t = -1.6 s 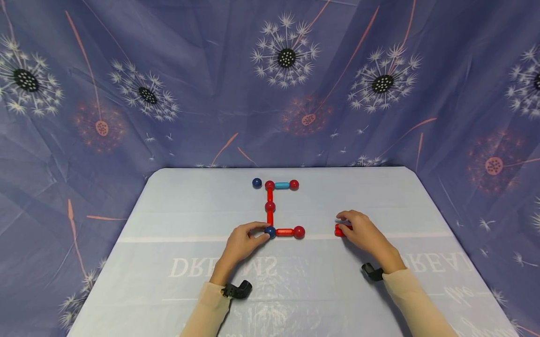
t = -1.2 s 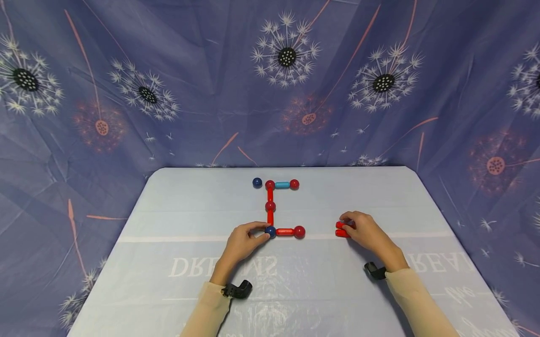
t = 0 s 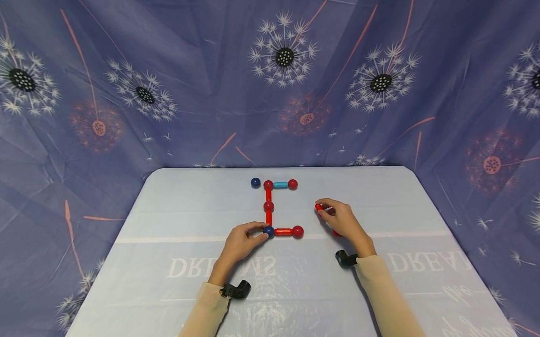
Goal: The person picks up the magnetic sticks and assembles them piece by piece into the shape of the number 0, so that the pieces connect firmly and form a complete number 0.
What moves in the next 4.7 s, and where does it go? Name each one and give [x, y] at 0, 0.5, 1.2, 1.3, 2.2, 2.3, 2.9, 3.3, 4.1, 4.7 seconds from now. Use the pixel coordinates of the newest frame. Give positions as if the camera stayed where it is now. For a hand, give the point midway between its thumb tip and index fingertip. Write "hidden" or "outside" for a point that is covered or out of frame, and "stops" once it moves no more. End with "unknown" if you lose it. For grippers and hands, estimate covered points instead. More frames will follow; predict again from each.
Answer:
red magnetic stick: [321, 211] [304, 213] [297, 220] stops
left hand: [268, 234] [268, 234] [267, 234] [267, 234] [268, 234] [268, 234] [265, 221] [258, 201] [254, 182] [255, 184]
right hand: [318, 209] [304, 209] [297, 217] [298, 217] [299, 236] stops

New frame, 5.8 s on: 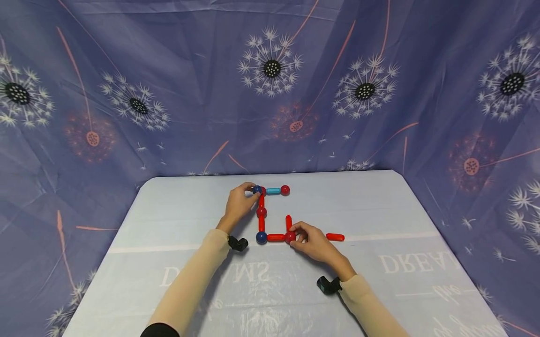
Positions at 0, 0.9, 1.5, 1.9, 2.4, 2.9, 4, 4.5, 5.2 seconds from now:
blue magnetic ball: [256, 190] [277, 201] [285, 207] [287, 212] stops
red magnetic stick: [335, 237] [335, 237] [335, 237] [335, 237] [335, 237] [335, 237] [333, 236] [330, 235] [310, 219]
left hand: [257, 190] [278, 203] [286, 209] [288, 212] [281, 205] [261, 207] [259, 212] stops
right hand: [291, 240] [291, 239] [291, 239] [291, 239] [290, 240] [291, 239] [331, 236] [330, 238] [310, 218]

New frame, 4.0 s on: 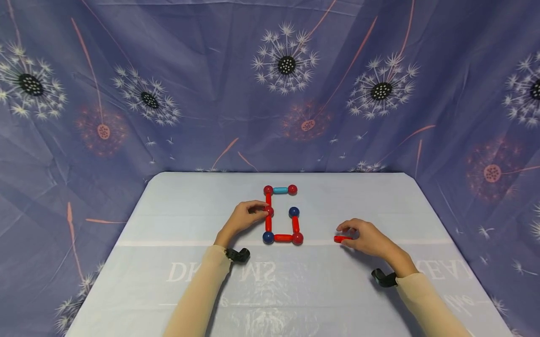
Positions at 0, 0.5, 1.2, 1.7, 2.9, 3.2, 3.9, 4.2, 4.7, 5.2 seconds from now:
red magnetic stick: [343, 239] [339, 238] [320, 220] [311, 208] [294, 198] stops
right hand: [341, 239] [339, 241] [319, 220] [310, 206] [294, 191] [293, 194] [296, 201] stops

